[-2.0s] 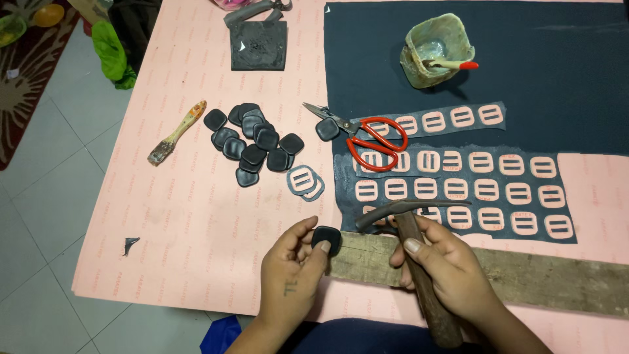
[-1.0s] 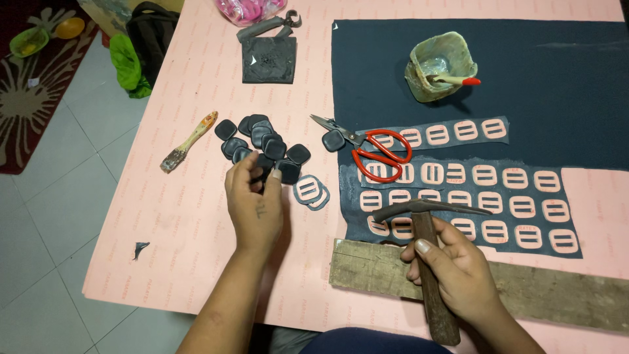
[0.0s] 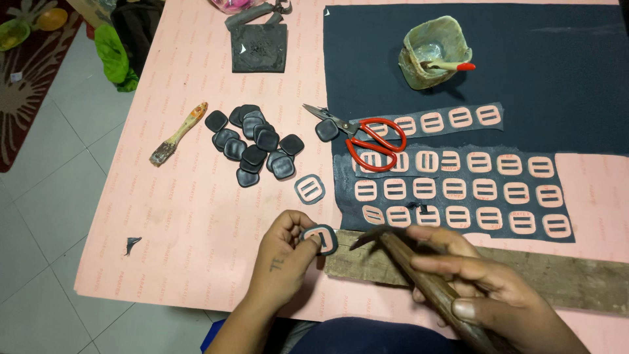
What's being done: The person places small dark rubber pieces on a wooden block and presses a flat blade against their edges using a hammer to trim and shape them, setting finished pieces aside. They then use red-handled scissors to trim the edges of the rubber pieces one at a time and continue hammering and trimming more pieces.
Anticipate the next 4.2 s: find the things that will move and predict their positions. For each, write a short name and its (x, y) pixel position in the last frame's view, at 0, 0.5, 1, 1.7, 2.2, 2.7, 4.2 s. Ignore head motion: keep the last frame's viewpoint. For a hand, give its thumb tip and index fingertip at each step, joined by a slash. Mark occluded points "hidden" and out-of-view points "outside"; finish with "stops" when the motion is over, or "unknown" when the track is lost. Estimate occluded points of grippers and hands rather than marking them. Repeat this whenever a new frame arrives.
hammer with wooden handle: (423, 275) (432, 274) (359, 188) (359, 192) (362, 193) (356, 195) (346, 196)
dark rubber piece with pink slotted insert: (320, 240) (335, 250) (338, 248) (339, 251) stops
left hand: (319, 235)/(318, 229) (331, 245)/(336, 240) (335, 245)/(336, 239) (331, 243)/(330, 242) (334, 242)/(331, 245) (334, 245)/(333, 244) (329, 247)/(326, 250)
right hand: (451, 304)/(420, 267) (400, 281)/(399, 249) (354, 230)/(374, 210) (355, 237)/(375, 224) (356, 239)/(377, 227) (358, 240)/(374, 223) (352, 235)/(362, 213)

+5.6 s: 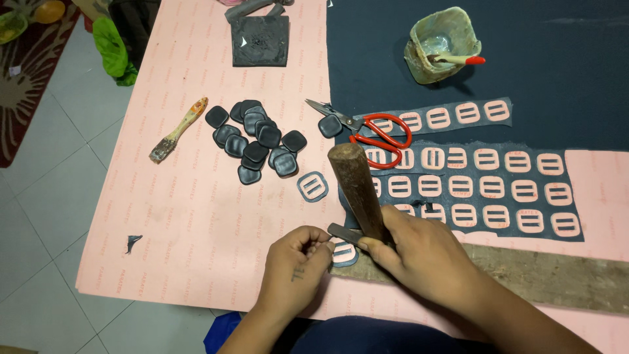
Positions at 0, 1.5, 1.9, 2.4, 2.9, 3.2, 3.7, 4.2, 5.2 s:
right hand: (365, 248)/(380, 230) (368, 249)/(374, 223) (369, 253)/(367, 224) (366, 253)/(366, 220) (367, 253)/(370, 222) (363, 246)/(379, 228) (359, 241)/(373, 222) (362, 244)/(371, 221) (365, 245)/(376, 226)

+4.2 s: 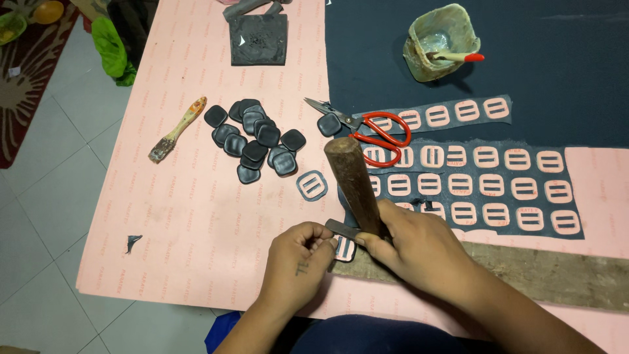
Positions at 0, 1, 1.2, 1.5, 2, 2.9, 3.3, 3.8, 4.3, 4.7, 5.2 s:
hammer with wooden handle: (359, 195) (362, 197) (359, 199) (367, 197) (364, 199) (374, 203) (371, 205) (359, 186) (355, 190) (360, 216) (350, 191)
right hand: (362, 242)/(370, 220) (365, 244)/(376, 225) (364, 247)/(368, 222) (367, 244)/(380, 227) (367, 245)/(381, 229) (371, 252)/(385, 234) (368, 254)/(386, 235) (361, 238)/(374, 215) (362, 240)/(370, 213) (367, 258)/(375, 231) (357, 237)/(365, 212)

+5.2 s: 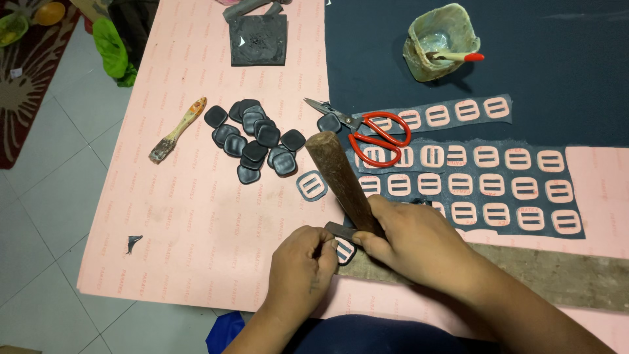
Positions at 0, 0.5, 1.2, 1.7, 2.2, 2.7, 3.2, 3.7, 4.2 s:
hammer with wooden handle: (350, 191) (356, 197) (332, 208) (439, 229) (418, 262) (410, 265) (409, 259) (403, 272) (401, 274)
left hand: (332, 243)/(329, 244) (338, 251)/(334, 248) (336, 251)/(330, 250) (340, 251)/(335, 248) (351, 266)/(342, 245) (352, 265)/(347, 255) (346, 269)/(344, 254) (363, 267)/(347, 259) (353, 269)/(337, 251)
right hand: (357, 237)/(365, 212) (364, 245)/(370, 223) (351, 244)/(351, 220) (404, 242)/(406, 220) (417, 287)/(410, 254) (393, 280)/(381, 249) (385, 270)/(388, 264) (394, 287)/(385, 270) (394, 289)/(382, 259)

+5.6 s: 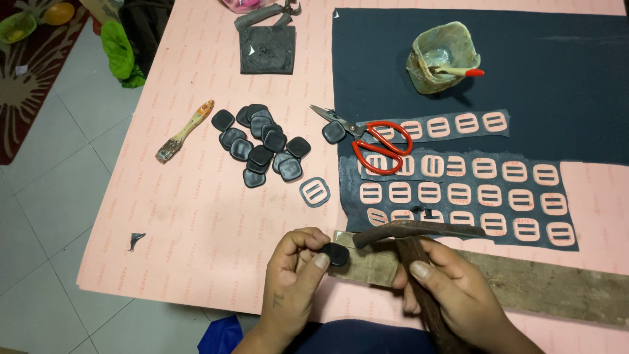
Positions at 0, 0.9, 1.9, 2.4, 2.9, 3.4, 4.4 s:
hammer with wooden handle: (421, 275) (426, 272) (432, 265) (434, 256) (422, 255) (430, 271) (471, 253)
dark rubber piece with pink slotted insert: (334, 255) (351, 278) (338, 244) (301, 203) (295, 189) (288, 174) (288, 174)
dark rubber piece with pink slotted insert: (314, 192) (314, 192) (314, 192) (314, 192) (315, 191) (311, 202) (296, 242)
left hand: (323, 258)/(320, 244) (355, 280)/(345, 243) (337, 244)/(329, 227) (298, 201)/(297, 187) (324, 205)/(321, 179) (319, 224)/(308, 191) (303, 248)/(298, 226)
right hand: (420, 270)/(399, 252) (427, 265)/(404, 246) (432, 243)/(404, 231) (434, 241)/(415, 231) (417, 249)/(404, 231) (428, 285)/(410, 244) (428, 268)/(426, 246)

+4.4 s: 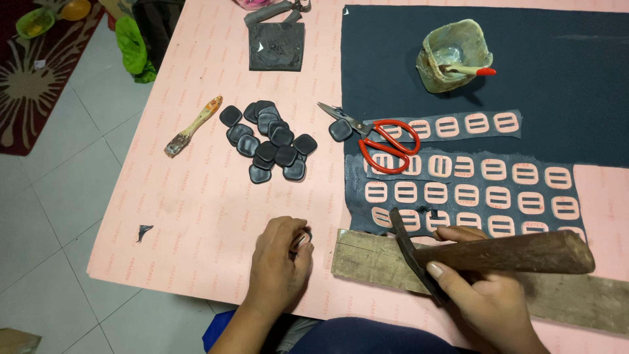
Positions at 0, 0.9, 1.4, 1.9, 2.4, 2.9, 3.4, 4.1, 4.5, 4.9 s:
hammer with wooden handle: (477, 256) (398, 217) (338, 195) (349, 201) (359, 189) (356, 191) (357, 201) (343, 199) (349, 208) (349, 207)
dark rubber piece with pink slotted insert: (300, 239) (343, 247) (348, 250) (347, 249) (347, 252) stops
left hand: (307, 245)/(303, 223) (340, 241)/(340, 238) (342, 241)/(335, 241) (336, 244)/(338, 241) (338, 244)/(336, 246) (338, 244)/(337, 246) (339, 247)/(337, 247) (336, 246)/(334, 245) (341, 251)/(339, 246) (339, 250)/(338, 248)
right hand: (433, 269)/(431, 247) (388, 255)/(399, 236) (363, 241)/(364, 211) (367, 249)/(370, 224) (367, 244)/(369, 215) (367, 240)/(367, 212) (372, 250)/(367, 216) (365, 245)/(360, 214) (378, 251)/(372, 218) (375, 253)/(368, 225)

